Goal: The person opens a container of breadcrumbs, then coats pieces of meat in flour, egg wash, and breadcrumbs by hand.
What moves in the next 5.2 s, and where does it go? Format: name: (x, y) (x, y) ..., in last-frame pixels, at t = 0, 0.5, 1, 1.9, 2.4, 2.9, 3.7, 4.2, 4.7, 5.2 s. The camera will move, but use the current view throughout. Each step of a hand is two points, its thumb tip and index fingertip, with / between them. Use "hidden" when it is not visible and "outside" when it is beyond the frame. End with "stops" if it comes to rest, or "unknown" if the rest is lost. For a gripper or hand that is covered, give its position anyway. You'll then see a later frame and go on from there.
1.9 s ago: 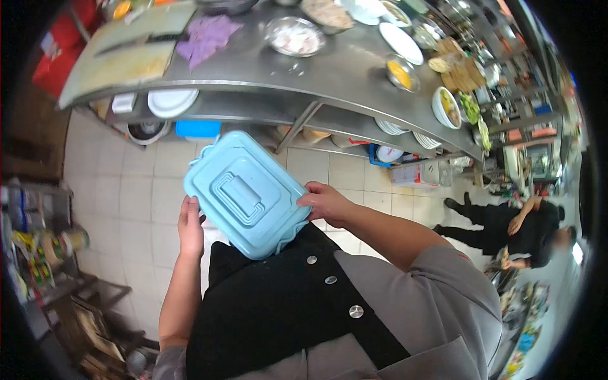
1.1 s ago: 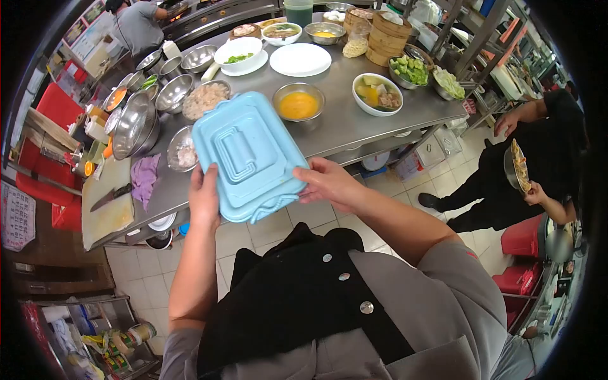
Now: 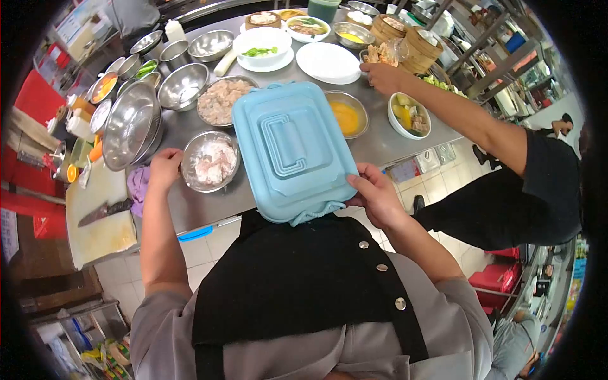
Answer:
blue plastic breadcrumb container: (295, 154) (292, 135) stops
light blue plastic lid: (294, 150) (289, 131) stops
steel bowl of floured meat: (211, 161) (204, 177) (184, 179) (338, 102) (394, 131) (363, 146) stops
steel bowl of chopped raw meat: (224, 101) (224, 101) (224, 101) (224, 101) (224, 101) (224, 101) (224, 101) (221, 98) (197, 164) (91, 234)
left hand: (181, 154)/(183, 155) (177, 182)/(177, 183) (148, 185)/(150, 182) (295, 87)/(293, 89) (347, 77)/(329, 78) (308, 200)/(310, 186) (272, 148)/(253, 145) (212, 113)/(212, 113) (183, 186)/(185, 187) (95, 257)/(97, 254)
right hand: (351, 175)/(345, 169) (343, 155)/(334, 152) (367, 143)/(361, 146) (408, 103)/(392, 121) (422, 141)/(417, 142) (384, 157)/(378, 157) (396, 169)/(387, 178) (373, 181)/(367, 191) (356, 170)/(351, 181) (365, 160)/(359, 169)

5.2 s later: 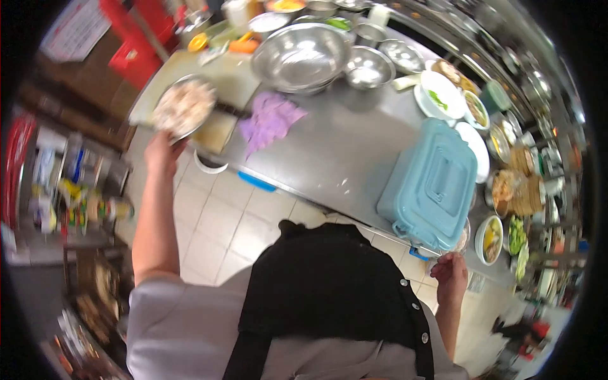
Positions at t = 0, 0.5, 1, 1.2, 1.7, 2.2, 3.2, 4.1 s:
blue plastic breadcrumb container: (426, 188) (426, 188) (426, 188) (431, 188) (419, 171) stops
light blue plastic lid: (438, 183) (438, 183) (438, 183) (436, 184) (422, 165) (424, 165) (190, 104) (194, 118)
steel bowl of chopped raw meat: (183, 107) (163, 78) stops
purple cloth: (270, 120) (270, 120) (270, 120) (270, 120) (270, 120) (270, 120) (270, 120) (321, 133)
left hand: (168, 129)/(172, 128) (154, 87)/(155, 86) (376, 75)/(383, 69) (455, 129)/(454, 122) (444, 115)/(435, 110) (435, 153)/(422, 103) (177, 86)/(153, 65) (316, 137)/(316, 122)
right hand: (458, 254)/(449, 256) (469, 264)/(460, 267) (451, 254)/(452, 240) (447, 249)/(449, 234) (450, 238)/(449, 222) (448, 233)/(447, 219) (458, 240)/(450, 234) (450, 251)/(444, 246)

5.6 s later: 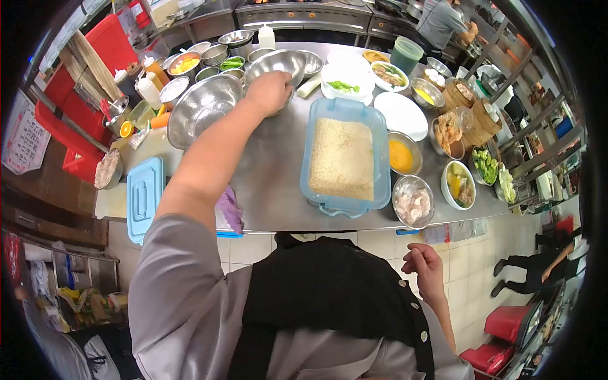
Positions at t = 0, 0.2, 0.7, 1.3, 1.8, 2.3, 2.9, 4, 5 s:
small steel mixing bowl: (277, 69) (263, 51) (217, 85) (279, 155) (275, 152) stops
slice of meat: hidden hidden hidden hidden (421, 193) (418, 202) (416, 185) (393, 154) (394, 154)
left hand: (290, 88)/(286, 85) (275, 66)/(269, 61) (200, 77)/(200, 75) (278, 183)/(276, 169) (251, 192)/(246, 183) (244, 187)/(242, 180) (233, 191)/(228, 180) (233, 191)/(230, 182) (363, 164)/(358, 145)
right hand: (415, 250)/(410, 247) (414, 245)/(408, 241) (410, 239)/(404, 237) (431, 203)/(432, 200) (426, 195)/(426, 188) (423, 206)/(426, 203) (425, 190)/(425, 185) (396, 166)/(397, 157) (399, 160)/(398, 146)

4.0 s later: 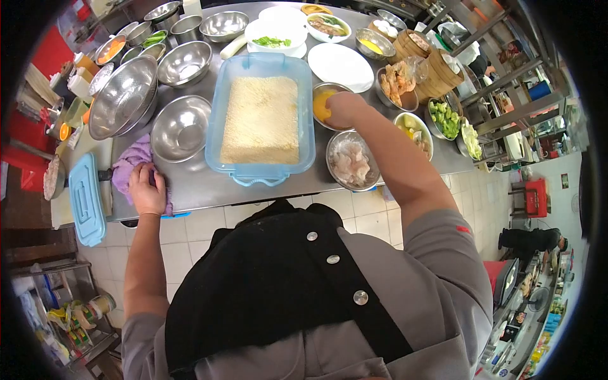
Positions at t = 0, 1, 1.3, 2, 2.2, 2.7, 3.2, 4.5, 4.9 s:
slice of meat: (328, 107) (330, 108) (332, 106) (343, 95) (315, 76) hidden hidden (275, 101) hidden
left hand: (155, 173)/(151, 164) (278, 122)/(273, 101) (283, 133)/(280, 102) (268, 71)/(269, 83) (258, 53)/(260, 62) (291, 105)/(280, 82) (289, 125)/(274, 131) (271, 123)/(268, 90) (255, 131)/(246, 121)
right hand: (332, 121)/(334, 111) (336, 114)/(334, 98) (342, 113)/(342, 97) (352, 94)/(353, 84) (327, 74)/(327, 68) (329, 107)/(328, 105) (358, 126)/(357, 123) (353, 144)/(352, 140) (350, 145)/(349, 140)

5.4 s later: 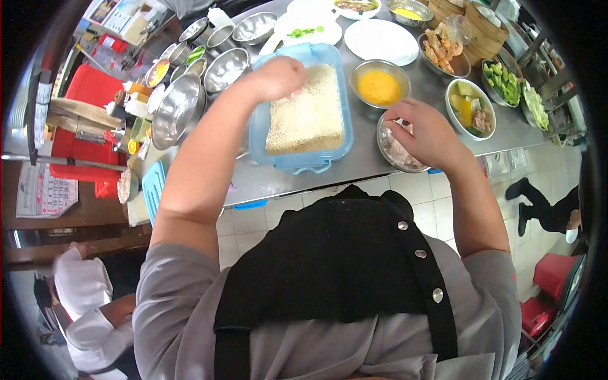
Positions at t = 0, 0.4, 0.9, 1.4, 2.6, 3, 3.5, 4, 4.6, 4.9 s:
slice of meat: hidden hidden hidden (311, 108) hidden hidden (305, 99) (222, 91) (241, 134) (240, 134)
left hand: (306, 78)/(297, 89) (310, 64)/(303, 76) (315, 115)/(307, 99) (292, 123)/(279, 102) (317, 100)/(312, 113) (324, 102)/(311, 107) (302, 107)/(295, 96) (212, 100)/(208, 90) (240, 120)/(236, 101) (242, 122)/(236, 105)
right hand: (394, 124)/(393, 120) (405, 127)/(403, 124) (407, 132)/(405, 127) (396, 136)/(396, 130) (406, 137)/(405, 132) (397, 134)/(399, 132) (409, 123)/(408, 118) (412, 126)/(412, 121) (401, 149)/(406, 143) (405, 132)/(408, 129)

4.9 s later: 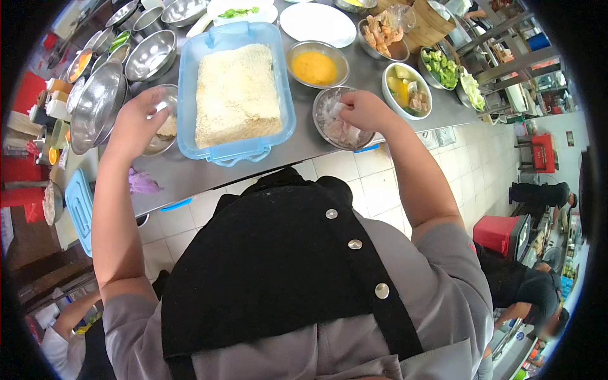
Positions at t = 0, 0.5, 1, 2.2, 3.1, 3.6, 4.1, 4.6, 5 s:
slice of meat: (336, 109) (336, 67) (315, 65) (317, 56) (271, 35) hidden hidden hidden (245, 79)
left hand: (166, 109)/(160, 90) (161, 130)/(155, 116) (159, 149)/(152, 134) (261, 109)/(251, 80) (222, 35)/(226, 46) (264, 81)/(254, 60) (267, 87)/(253, 101) (250, 118)/(252, 93) (240, 89)/(239, 73)
right hand: (342, 113)/(344, 110) (343, 60)/(343, 58) (328, 61)/(327, 57) (328, 54)/(326, 47) (272, 44)/(279, 31) (299, 91)/(301, 78) (326, 95)/(327, 85) (339, 96)/(341, 91) (343, 105)/(346, 100)

